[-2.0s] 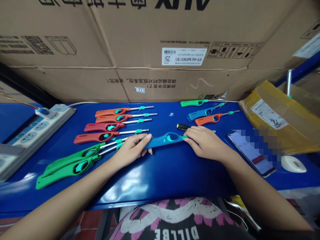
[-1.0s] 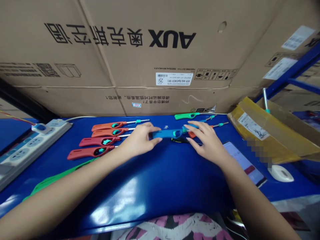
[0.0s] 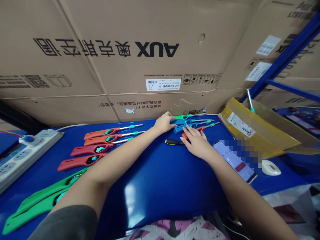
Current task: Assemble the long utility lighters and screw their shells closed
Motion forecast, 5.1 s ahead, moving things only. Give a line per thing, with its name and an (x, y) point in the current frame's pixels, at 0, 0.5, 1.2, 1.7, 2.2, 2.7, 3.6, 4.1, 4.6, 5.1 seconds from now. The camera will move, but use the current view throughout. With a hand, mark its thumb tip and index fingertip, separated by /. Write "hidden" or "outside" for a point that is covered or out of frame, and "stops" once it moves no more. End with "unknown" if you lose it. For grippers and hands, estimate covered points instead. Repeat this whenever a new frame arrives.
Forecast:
blue lighter base shell: (182, 129) (186, 127) (175, 128) (156, 155) (152, 160) (150, 164) (145, 170) (143, 172) (145, 172) (147, 171)
metal nozzle tube with igniter wires: (204, 123) (207, 122) (195, 122) (181, 136) (180, 138) (181, 141) (182, 156) (184, 158) (185, 158) (188, 160)
left hand: (177, 123)/(175, 118) (185, 131)/(184, 126) (170, 132)/(167, 133) (149, 163)/(151, 154) (145, 165)/(149, 156) (146, 168)/(149, 165) (145, 164)/(145, 159) (148, 163)/(149, 159) (149, 163)/(150, 160) (149, 160)/(148, 159)
right hand: (182, 138)/(182, 128) (185, 135)/(191, 125) (184, 135)/(186, 123) (181, 142)/(174, 140) (178, 144)/(175, 143) (177, 143)/(173, 143) (166, 162)/(160, 162) (160, 171)/(161, 171) (164, 161)/(165, 164) (171, 179)/(168, 170)

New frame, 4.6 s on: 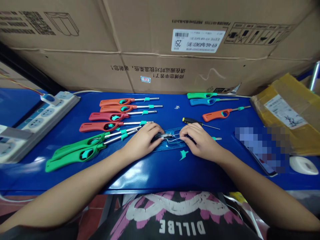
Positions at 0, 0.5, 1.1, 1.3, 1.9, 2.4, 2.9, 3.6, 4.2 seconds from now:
small teal lighter trigger: (183, 154) (184, 154) (191, 134) (193, 133) (191, 132) (191, 132) (191, 132) hidden hidden
metal nozzle tube with igniter wires: (206, 139) (209, 141) (207, 141) (206, 141) (204, 140) (203, 134) (200, 127) (193, 138) (193, 141)
left hand: (164, 138)/(164, 135) (164, 135)/(163, 134) (166, 155)/(163, 147) (164, 155)/(163, 150) (160, 136)/(161, 135) (160, 136)/(162, 130) (157, 140)/(159, 137) (173, 142)/(177, 135) (173, 142)/(176, 139)
right hand: (181, 138)/(182, 141) (186, 156)/(183, 147) (189, 135)/(191, 132) (192, 135)/(192, 134) (201, 140)/(201, 140) (194, 134)/(194, 133) (196, 130)/(192, 129) (185, 139)/(179, 138) (182, 143)/(178, 141)

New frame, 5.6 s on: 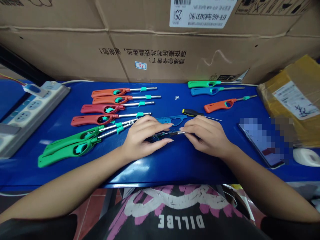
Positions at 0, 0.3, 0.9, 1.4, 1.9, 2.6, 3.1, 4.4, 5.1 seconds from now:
left hand: (172, 141)/(174, 126) (169, 138)/(173, 133) (165, 134)/(170, 131) (163, 133)/(171, 129) (161, 132)/(169, 129) (163, 133)/(172, 133) (171, 140)/(173, 136) (170, 140)/(173, 138) (172, 142)/(175, 133)
right hand: (185, 133)/(181, 133) (186, 132)/(183, 132) (188, 132)/(184, 132) (188, 131)/(184, 131) (189, 128)/(184, 131) (191, 129)/(183, 131) (190, 130)/(182, 132) (183, 134)/(179, 134) (180, 136)/(175, 133)

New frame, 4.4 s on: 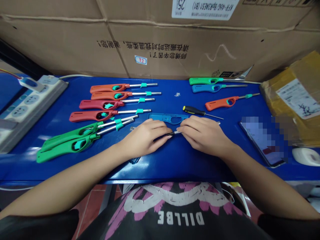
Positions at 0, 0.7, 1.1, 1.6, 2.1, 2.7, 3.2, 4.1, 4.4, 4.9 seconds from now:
metal nozzle tube with igniter wires: (193, 128) (190, 133) (192, 130) (192, 130) (190, 137) (193, 130) (192, 134) (193, 134) (196, 131) (196, 130)
clear lighter fuel tank: (158, 137) (158, 135) (155, 131) (154, 128) (156, 131) (156, 138) (160, 138) (161, 138) (161, 138) (159, 143)
left hand: (170, 138)/(173, 135) (172, 139)/(175, 130) (167, 132)/(170, 127) (170, 132)/(172, 130) (173, 136)/(172, 126) (173, 142)/(180, 134) (174, 142)/(178, 136) (173, 140)/(176, 137) (174, 140)/(176, 138) (177, 144)/(176, 143)
right hand: (183, 132)/(179, 132) (181, 133)/(175, 130) (183, 130)/(175, 126) (181, 131)/(174, 126) (174, 138)/(178, 139) (176, 139)/(179, 139) (180, 140)/(170, 127) (181, 136)/(180, 136) (183, 134)/(179, 136) (178, 150)/(177, 144)

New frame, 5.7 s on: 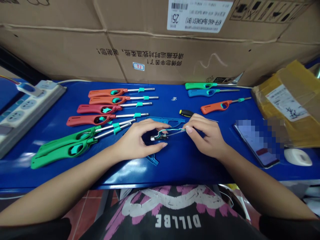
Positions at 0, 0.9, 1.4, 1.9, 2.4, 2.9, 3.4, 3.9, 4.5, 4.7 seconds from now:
blue lighter base shell: (150, 158) (150, 158) (150, 158) (150, 158) (150, 158) (150, 158) (144, 149) (165, 143) (174, 146) (174, 146)
metal nozzle tube with igniter wires: (198, 129) (198, 126) (199, 132) (197, 128) (196, 128) (197, 127) (195, 126) (193, 127) (187, 134) (186, 136)
clear lighter fuel tank: (154, 137) (157, 135) (157, 137) (152, 135) (148, 134) (144, 130) stops
left hand: (166, 143)/(172, 128) (166, 139)/(170, 134) (164, 142)/(169, 136) (159, 138)/(164, 133) (153, 137)/(160, 134) (148, 132)/(153, 128) (138, 152)/(148, 143) (163, 150)/(165, 139) (168, 142)/(173, 136) (167, 142)/(173, 141)
right hand: (186, 128)/(186, 135) (191, 120)/(183, 123) (190, 121)/(182, 119) (189, 121)/(183, 116) (189, 123)/(183, 116) (190, 121)/(183, 112) (189, 120)/(185, 112) (188, 121)/(184, 114) (178, 136)/(175, 126) (176, 140)/(171, 130)

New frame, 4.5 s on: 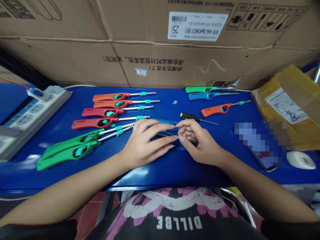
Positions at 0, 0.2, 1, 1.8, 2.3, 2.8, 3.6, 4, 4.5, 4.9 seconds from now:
metal nozzle tube with igniter wires: (188, 137) (186, 139) (188, 146) (192, 138) (194, 148) (197, 152) (195, 154) (194, 155) (200, 153) (200, 150)
left hand: (169, 144)/(175, 139) (168, 145)/(174, 143) (171, 145)/(173, 141) (170, 147)/(180, 139) (173, 154)/(184, 144) (177, 160)/(186, 148) (177, 151)/(181, 153) (177, 153)/(182, 156) (173, 155)/(178, 146) (171, 150)/(170, 150)
right hand: (180, 138)/(176, 129) (178, 143)/(172, 133) (177, 148)/(167, 136) (180, 140)/(178, 140) (184, 146)/(182, 145) (187, 150)/(185, 149) (182, 154)/(183, 153) (181, 156)/(182, 155) (186, 150)/(186, 151) (190, 149)/(189, 149)

